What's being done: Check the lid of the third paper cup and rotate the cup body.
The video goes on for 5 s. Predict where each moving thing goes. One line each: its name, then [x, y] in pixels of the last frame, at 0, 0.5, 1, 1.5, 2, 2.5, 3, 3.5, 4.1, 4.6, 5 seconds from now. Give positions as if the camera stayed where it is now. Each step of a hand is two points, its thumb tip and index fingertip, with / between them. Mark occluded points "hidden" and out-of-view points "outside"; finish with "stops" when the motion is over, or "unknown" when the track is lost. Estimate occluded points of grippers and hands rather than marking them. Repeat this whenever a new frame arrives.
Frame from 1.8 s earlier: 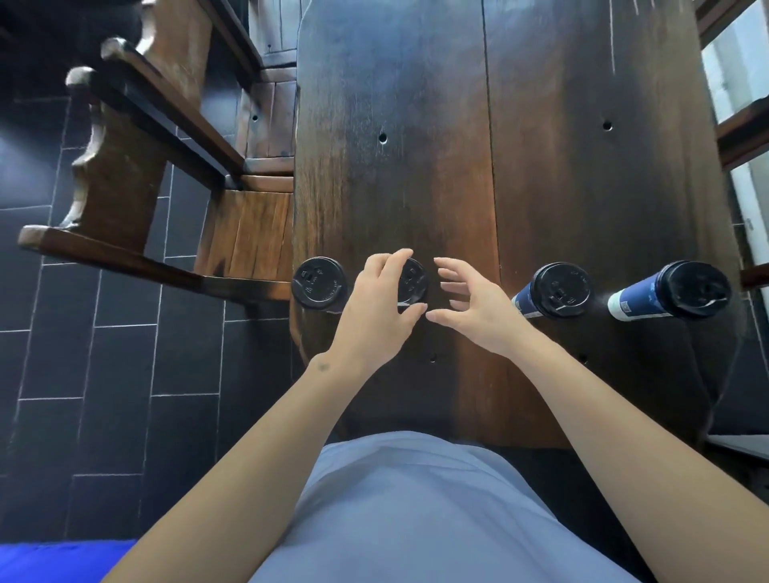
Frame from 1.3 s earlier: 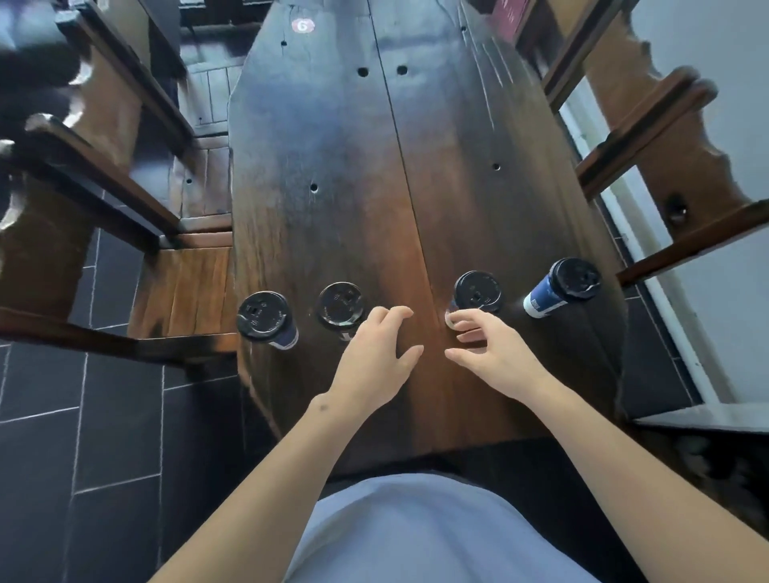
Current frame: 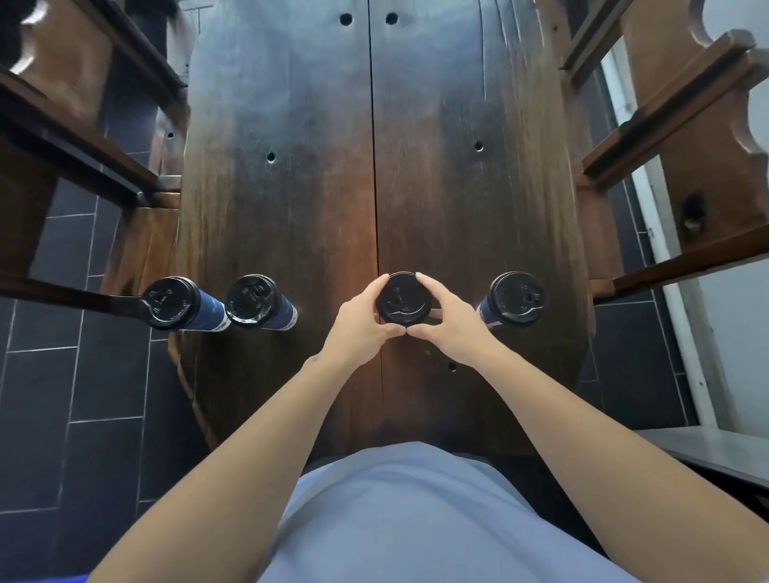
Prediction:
blue paper cup with black lid: [402, 301] [365, 297] [355, 297] [349, 299] [347, 300] [344, 302] [348, 300] [357, 297] [357, 295] [356, 297] [359, 278]
left hand: [404, 329]/[390, 277] [365, 319]/[353, 273] [357, 320]/[343, 271] [356, 316]/[339, 270] [355, 318]/[340, 271] [354, 316]/[340, 271] [355, 317]/[339, 270] [353, 320]/[338, 270] [353, 317]/[340, 267] [357, 312]/[342, 265] [355, 284]/[346, 235]
right hand: [408, 327]/[416, 275] [370, 319]/[379, 271] [365, 282]/[371, 271] [358, 243]/[367, 260] [360, 245]/[365, 268] [362, 246]/[363, 269] [356, 244]/[362, 271] [360, 322]/[373, 274] [361, 317]/[368, 267] [360, 303]/[365, 261] [353, 272]/[358, 242]

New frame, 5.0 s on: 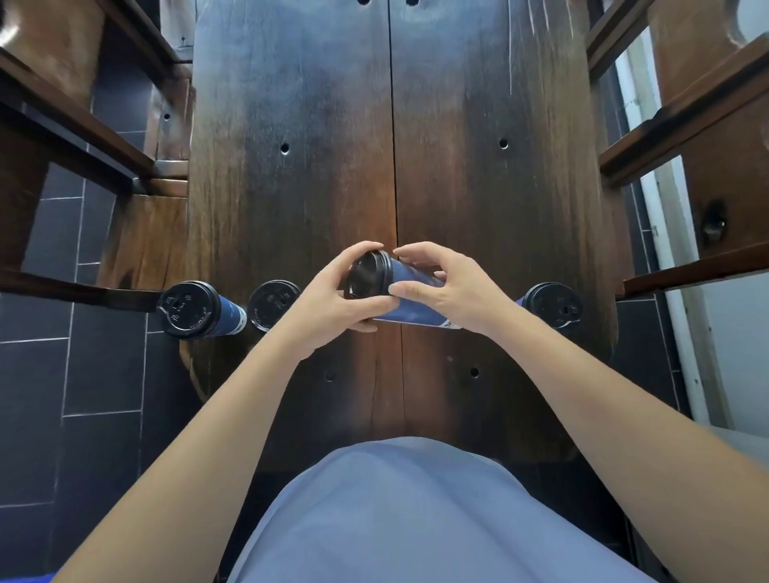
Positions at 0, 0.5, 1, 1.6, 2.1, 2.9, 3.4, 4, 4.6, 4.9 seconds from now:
blue paper cup with black lid: [399, 292] [423, 307] [456, 322] [464, 319] [458, 324] [459, 323] [458, 320] [475, 323] [473, 326] [469, 331]
left hand: [396, 300]/[386, 246] [384, 289]/[373, 270] [415, 352]/[400, 278] [423, 366]/[402, 267] [408, 346]/[391, 281] [416, 369]/[398, 272] [417, 368]/[398, 279] [416, 377]/[409, 269] [425, 391]/[400, 264] [416, 388]/[413, 289]
right hand: [394, 286]/[396, 254] [477, 326]/[466, 275] [516, 321]/[505, 283] [530, 332]/[508, 275] [520, 349]/[509, 277] [510, 349]/[504, 282] [518, 362]/[514, 264] [540, 355]/[532, 284] [528, 359]/[526, 284] [532, 349]/[523, 286]

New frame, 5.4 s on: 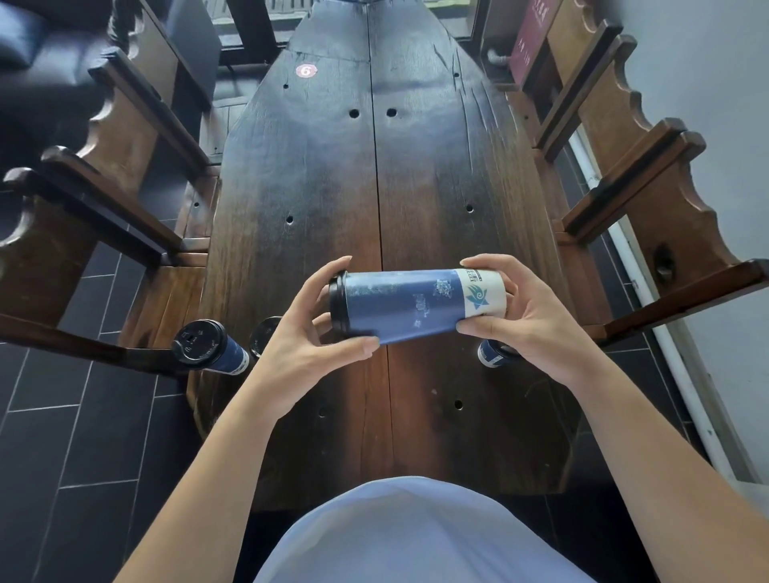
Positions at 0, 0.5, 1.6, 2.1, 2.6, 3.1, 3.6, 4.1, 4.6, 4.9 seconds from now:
blue paper cup with black lid: [413, 303] [409, 300] [407, 300] [406, 301] [397, 280] [386, 299] [392, 318] [394, 326] [391, 325] [385, 327]
left hand: [375, 346]/[353, 262] [370, 339]/[355, 269] [371, 329]/[346, 254] [371, 324]/[345, 247] [354, 257]/[339, 247] [350, 255]/[359, 256] [381, 281]/[373, 248] [391, 292]/[383, 259] [389, 320]/[375, 278] [387, 338]/[373, 291]
right hand: [464, 330]/[463, 270] [459, 336]/[456, 263] [450, 318]/[444, 273] [450, 316]/[441, 276] [415, 328]/[425, 275] [388, 346]/[401, 295] [403, 266]/[401, 232] [405, 280]/[403, 256] [396, 315]/[395, 276] [392, 332]/[391, 292]

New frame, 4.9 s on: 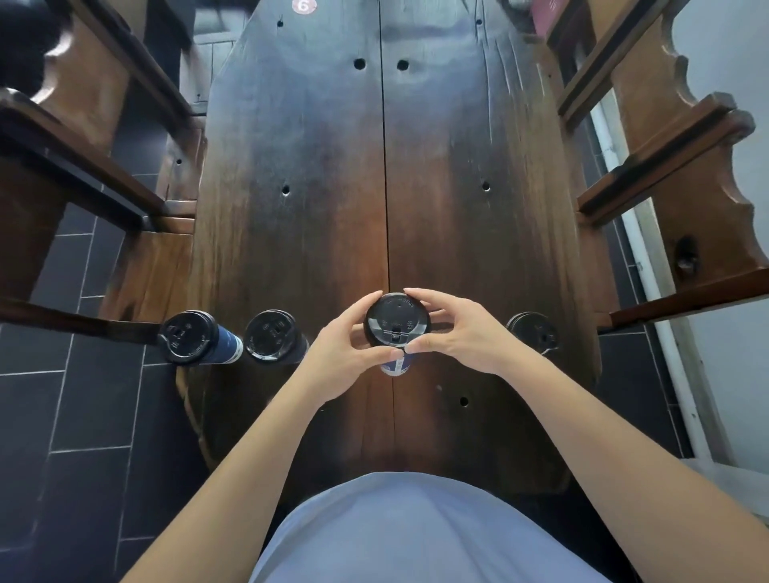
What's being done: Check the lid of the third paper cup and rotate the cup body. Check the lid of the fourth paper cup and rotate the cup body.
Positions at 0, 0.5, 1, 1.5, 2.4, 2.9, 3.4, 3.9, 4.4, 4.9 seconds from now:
blue paper cup with black lid: [529, 337] [529, 337] [529, 337] [529, 337] [533, 341] [505, 330] [482, 328] [470, 330] stops
left hand: [400, 349]/[385, 293] [395, 347]/[381, 296] [381, 355]/[377, 306] [377, 357]/[372, 311] [524, 372]/[516, 314] [506, 356]/[490, 304] [479, 356]/[469, 301] stops
right hand: [406, 341]/[406, 294] [400, 343]/[400, 294] [399, 350]/[397, 305] [391, 352]/[393, 306] [540, 371]/[545, 314] [512, 358]/[513, 304] [494, 326]/[497, 295] [497, 284]/[485, 303] stops

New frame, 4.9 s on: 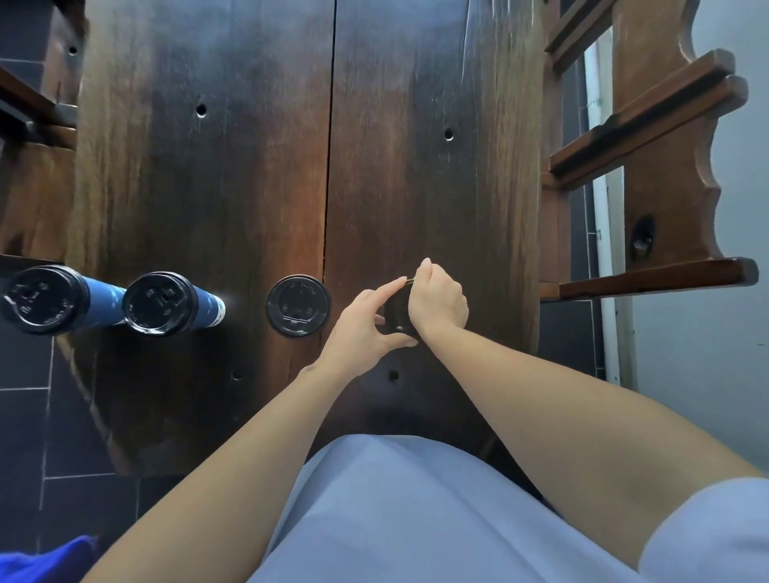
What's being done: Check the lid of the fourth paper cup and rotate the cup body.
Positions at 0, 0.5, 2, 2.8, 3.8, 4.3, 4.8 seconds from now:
blue paper cup with black lid: [402, 309] [416, 309] [459, 365] [478, 349] [493, 342] [488, 340] [487, 339]
left hand: [413, 337]/[402, 280] [410, 337]/[404, 277] [464, 337]/[439, 285] [432, 346]/[419, 287] [431, 385]/[430, 280] [431, 382]/[421, 281] [436, 382]/[421, 278]
right hand: [431, 259]/[421, 281] [424, 339]/[430, 283] [460, 311]/[449, 278] [523, 377]/[522, 314] [549, 361]/[549, 294] [529, 367]/[536, 294] [521, 364]/[533, 295]

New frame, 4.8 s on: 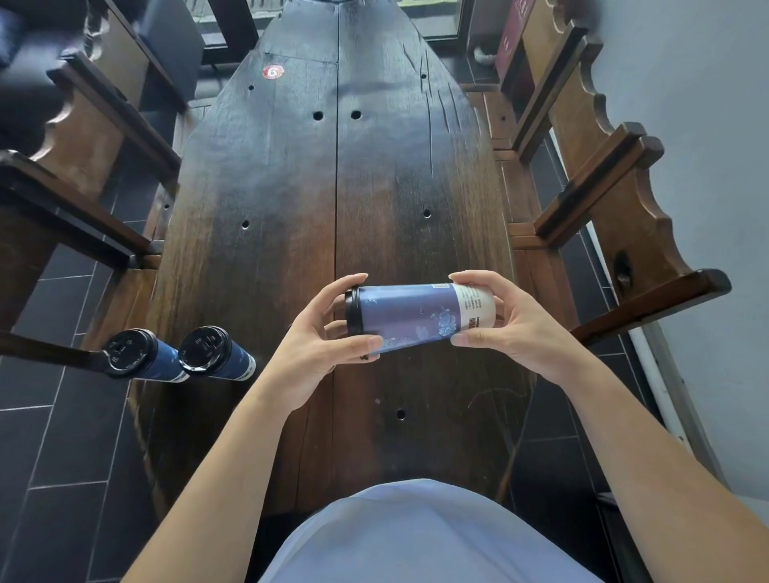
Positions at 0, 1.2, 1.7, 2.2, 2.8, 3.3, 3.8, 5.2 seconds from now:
blue paper cup with black lid: [416, 314] [421, 316] [426, 310] [425, 319] [409, 315] [405, 335] [403, 351] [402, 340]
left hand: [380, 346]/[368, 280] [380, 321]/[375, 285] [383, 346]/[372, 271] [384, 306]/[375, 295] [380, 289]/[363, 254] [395, 280]/[396, 277] [413, 308]/[401, 285] [402, 365]/[390, 321]
right hand: [453, 337]/[452, 285] [462, 332]/[460, 283] [470, 310]/[462, 291] [463, 334]/[463, 290] [419, 372]/[420, 331] [394, 388]/[395, 346] [422, 307]/[417, 284] [410, 360]/[410, 316]

